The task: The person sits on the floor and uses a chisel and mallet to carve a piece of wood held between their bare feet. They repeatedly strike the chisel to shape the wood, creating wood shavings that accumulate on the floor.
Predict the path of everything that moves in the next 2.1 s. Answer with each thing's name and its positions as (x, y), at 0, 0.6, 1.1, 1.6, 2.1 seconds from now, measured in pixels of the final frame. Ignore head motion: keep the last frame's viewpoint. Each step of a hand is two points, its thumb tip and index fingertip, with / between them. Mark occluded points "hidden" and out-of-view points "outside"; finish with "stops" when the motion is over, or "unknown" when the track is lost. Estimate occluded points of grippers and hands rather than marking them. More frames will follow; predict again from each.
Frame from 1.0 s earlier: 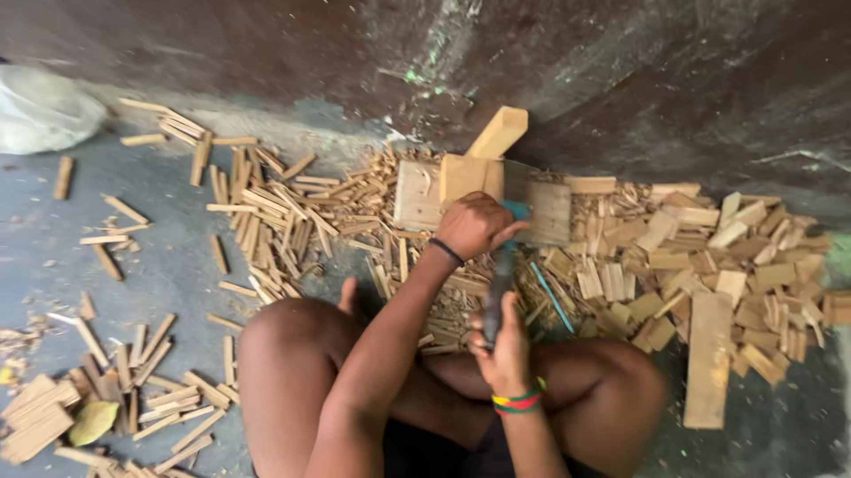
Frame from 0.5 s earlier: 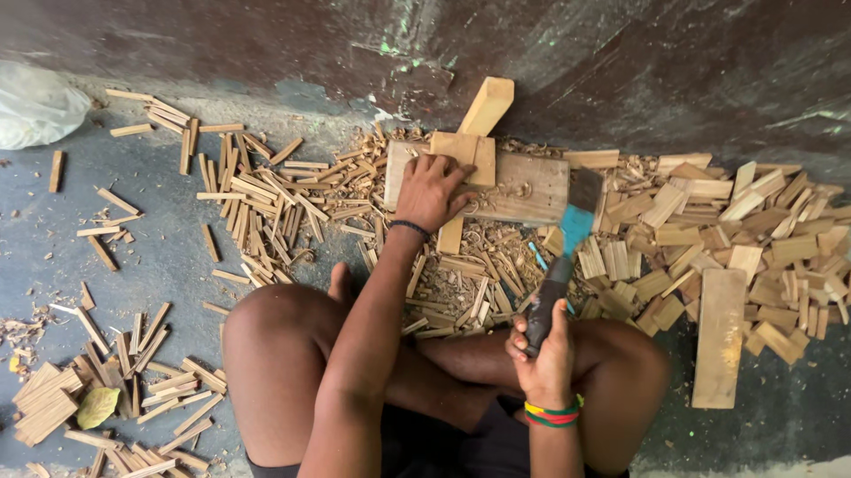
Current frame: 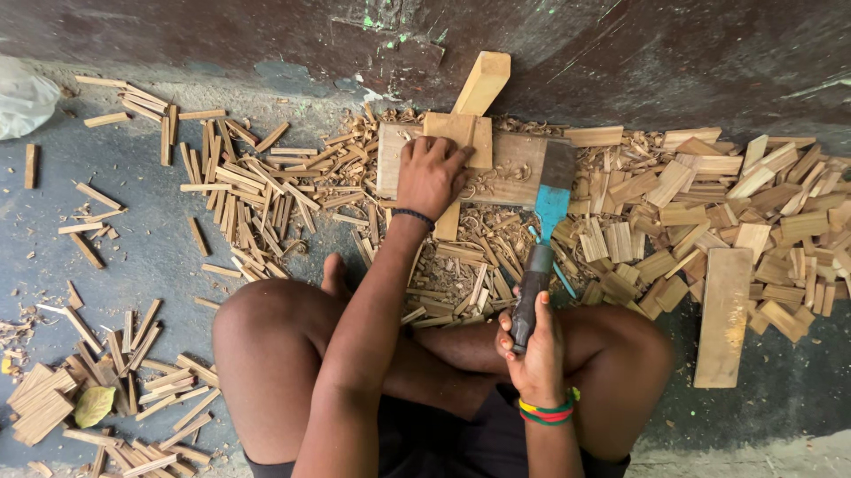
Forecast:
wide chisel with teal blade and dark handle: (541, 252) (533, 259) (521, 268) (495, 277) (490, 272)
left hand: (472, 170)/(471, 149) (476, 157)/(471, 141) (503, 180)/(471, 112) (551, 255)/(517, 249) (543, 242)/(514, 243)
right hand: (549, 296)/(517, 293) (540, 304)/(515, 305) (531, 315)/(504, 313) (516, 327)/(483, 328) (513, 320)/(479, 324)

